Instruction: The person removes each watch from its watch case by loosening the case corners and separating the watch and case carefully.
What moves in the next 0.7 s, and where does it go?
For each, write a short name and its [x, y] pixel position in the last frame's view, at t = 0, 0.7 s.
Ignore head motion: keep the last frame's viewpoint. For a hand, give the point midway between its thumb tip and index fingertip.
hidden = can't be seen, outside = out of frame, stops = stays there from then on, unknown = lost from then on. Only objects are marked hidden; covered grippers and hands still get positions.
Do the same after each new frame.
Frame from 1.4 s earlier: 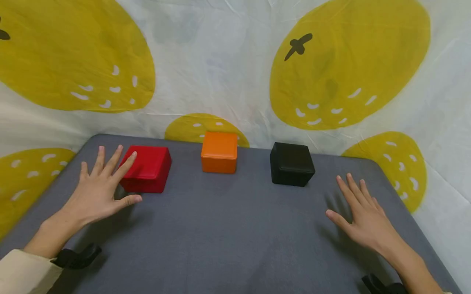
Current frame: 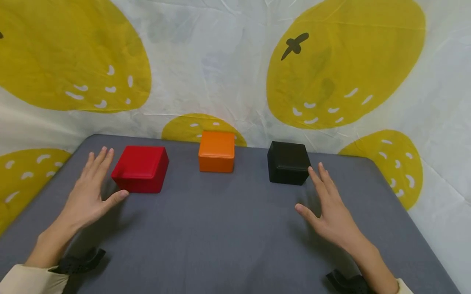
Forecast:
left hand: [123, 172] [110, 174]
right hand: [308, 189] [230, 187]

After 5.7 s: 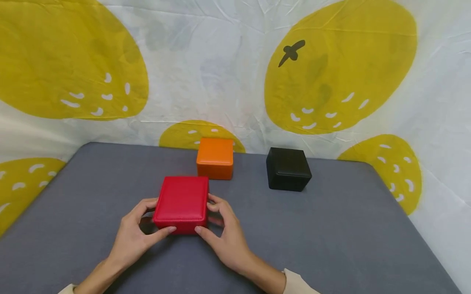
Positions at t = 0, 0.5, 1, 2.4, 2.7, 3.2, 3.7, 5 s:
red watch box: [182, 204] [197, 211] [204, 213] stops
left hand: [173, 215] [189, 221] [197, 225] [192, 213] stops
right hand: [203, 219] [218, 227] [226, 230] [228, 212] [229, 212] [228, 211] [230, 211] [231, 197]

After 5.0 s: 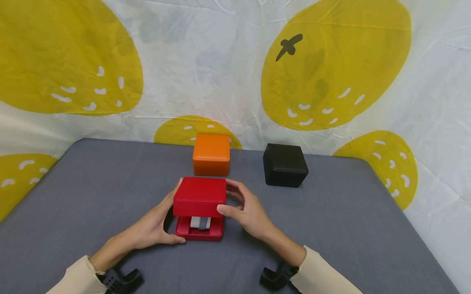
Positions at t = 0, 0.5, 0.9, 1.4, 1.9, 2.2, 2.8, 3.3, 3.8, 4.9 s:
right hand: [227, 194] [226, 188] stops

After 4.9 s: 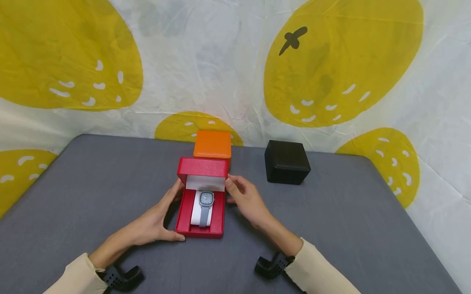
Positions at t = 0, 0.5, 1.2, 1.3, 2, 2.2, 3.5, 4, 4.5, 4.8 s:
left hand: [187, 209] [186, 210] [194, 212] [196, 212] [202, 210] [201, 210] [203, 210] [203, 210] [203, 211] [206, 213]
right hand: [228, 182] [229, 186] [222, 213] [221, 215] stops

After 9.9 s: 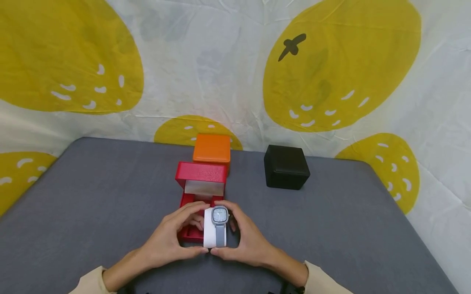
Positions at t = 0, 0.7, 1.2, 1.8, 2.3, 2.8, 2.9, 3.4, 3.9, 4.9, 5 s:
blue-grey wristwatch: [220, 224] [221, 224] [221, 222] [221, 224] [221, 224] [221, 223] [220, 223] [222, 223] [224, 222] [229, 218] [232, 217]
right hand: [218, 226] [218, 226] [218, 225] [218, 226] [218, 226] [219, 226] [219, 226] [220, 225] [221, 225] [227, 222] [230, 221]

